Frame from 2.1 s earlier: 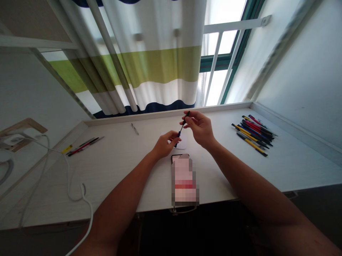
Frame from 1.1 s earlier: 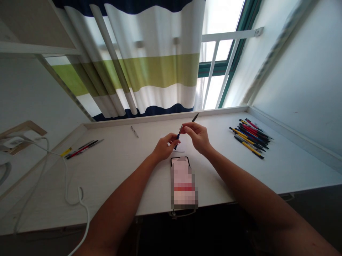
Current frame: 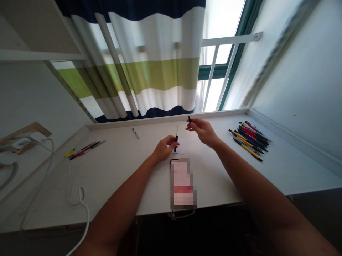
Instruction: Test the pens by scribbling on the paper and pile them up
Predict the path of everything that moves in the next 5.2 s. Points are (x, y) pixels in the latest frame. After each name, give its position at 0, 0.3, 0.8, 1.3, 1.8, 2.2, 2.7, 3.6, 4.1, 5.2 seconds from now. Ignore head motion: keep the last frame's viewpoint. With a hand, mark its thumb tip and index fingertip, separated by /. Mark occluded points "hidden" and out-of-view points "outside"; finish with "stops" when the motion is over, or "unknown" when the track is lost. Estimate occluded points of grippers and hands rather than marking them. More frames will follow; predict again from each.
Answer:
left hand: (179, 143)/(178, 142) (179, 143)/(179, 142) (179, 143)/(179, 142) (178, 142)/(178, 141) (174, 143)/(176, 142) (174, 142)/(176, 141) (172, 142)/(174, 140) (172, 144)/(174, 142) (171, 145)/(174, 143) (174, 141)/(175, 140)
right hand: (189, 124)/(185, 123) (180, 123)/(179, 122) (181, 125)/(180, 123) (175, 133)/(176, 132) (175, 139)/(180, 138) (178, 132)/(183, 144) (179, 137)/(181, 141) (178, 141)/(181, 145) (178, 143)/(177, 143) (177, 139)/(179, 133)

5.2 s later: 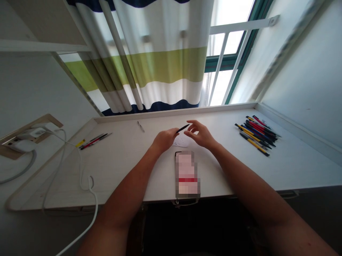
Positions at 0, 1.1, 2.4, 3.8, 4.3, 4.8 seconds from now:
dark blue pen: (181, 129) (208, 129) (206, 123) (202, 125) (200, 133) (203, 139)
left hand: (179, 134)/(180, 133) (183, 135)/(184, 133) (175, 138)/(177, 136) (178, 142)/(180, 137) (179, 136)/(181, 129) (196, 138)/(198, 137)
right hand: (182, 132)/(184, 126) (223, 105)/(214, 119) (201, 114)/(204, 121) (192, 124)/(196, 130) (192, 129)/(191, 120) (206, 143)/(204, 143)

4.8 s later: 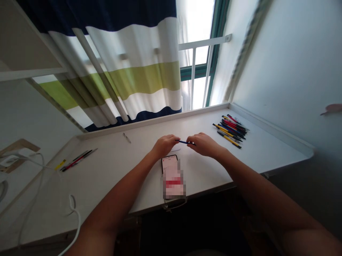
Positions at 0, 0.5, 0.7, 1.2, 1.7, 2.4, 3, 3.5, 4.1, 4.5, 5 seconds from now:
dark blue pen: (184, 142) (228, 141) (227, 135) (230, 139) stops
translucent white pen: (88, 154) (88, 154) (88, 154) (88, 154) (84, 159) (113, 143) (172, 134) (175, 133) (177, 135) (180, 132) (188, 127)
thin black pen refill: hidden hidden hidden hidden hidden hidden hidden (171, 134) (170, 135) (167, 135) (159, 136)
left hand: (179, 142)/(181, 141) (221, 137)/(221, 140) (222, 133)/(222, 135) (131, 148)/(133, 145) (80, 166)/(83, 161) (101, 139)/(108, 140) (170, 137)/(169, 135) (169, 137)/(169, 134) (167, 136)/(167, 135) (167, 136)/(166, 135) (157, 135)/(156, 136)
right hand: (188, 145)/(187, 145) (229, 144)/(229, 145) (229, 138)/(229, 138) (146, 149)/(146, 145) (92, 157)/(90, 157) (115, 144)/(119, 143) (172, 130)/(174, 132) (177, 126)/(178, 137) (176, 131)/(178, 132) (176, 132)/(177, 127) (185, 124)/(187, 125)

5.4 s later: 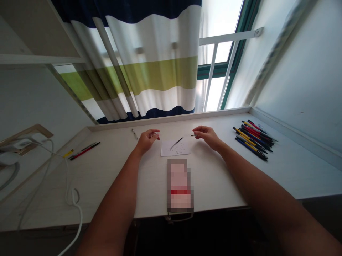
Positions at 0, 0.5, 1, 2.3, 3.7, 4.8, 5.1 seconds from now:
translucent white pen: (197, 135) (187, 151) (195, 149) (196, 144) hidden (192, 143) (187, 140)
left hand: (160, 135)/(161, 134) (164, 143)/(166, 141) (174, 147)/(174, 146) (141, 127)/(150, 129) (176, 144)/(176, 146) (179, 145)/(181, 145) (179, 144)/(181, 145)
right hand: (193, 133)/(193, 133) (181, 156)/(180, 153) (190, 153)/(190, 152) (209, 121)/(200, 123) (181, 143)/(180, 145) (189, 144)/(188, 145) (185, 143)/(184, 143)

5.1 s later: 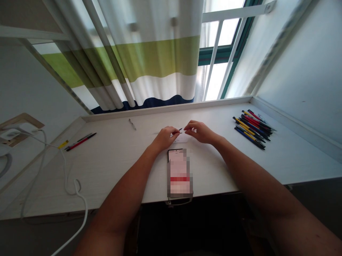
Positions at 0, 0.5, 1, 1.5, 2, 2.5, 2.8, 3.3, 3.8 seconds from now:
translucent white pen: (187, 130) (180, 130) (189, 129) (178, 129) (179, 125) (179, 124) (182, 125) (184, 125) (177, 128)
thin black pen refill: (177, 132) (176, 130) (176, 131) (174, 129) (174, 123) (175, 123) (177, 122) (178, 123) (174, 127)
left hand: (179, 134)/(181, 134) (182, 127)/(180, 128) (172, 135)/(168, 136) (168, 130)/(169, 131) (169, 119)/(168, 119) (171, 120)/(170, 121) (165, 122)/(167, 117) (162, 133)/(163, 134) (168, 130)/(170, 129)
right hand: (184, 133)/(183, 133) (181, 132)/(178, 131) (187, 129)/(184, 128) (179, 128)/(178, 130) (179, 127)/(174, 126) (178, 127)/(173, 127) (179, 126)/(176, 126) (181, 125)/(178, 125) (180, 128)/(175, 129)

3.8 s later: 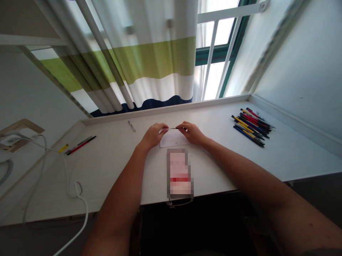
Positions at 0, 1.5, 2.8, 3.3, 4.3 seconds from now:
translucent white pen: (176, 128) (190, 128) (179, 132) stops
left hand: (167, 130)/(169, 129) (171, 133)/(177, 131) (176, 133)/(179, 132) stops
right hand: (178, 129)/(174, 129) (189, 129)/(186, 130) (178, 133)/(178, 133) (178, 133)/(179, 134) (178, 134)/(176, 134)

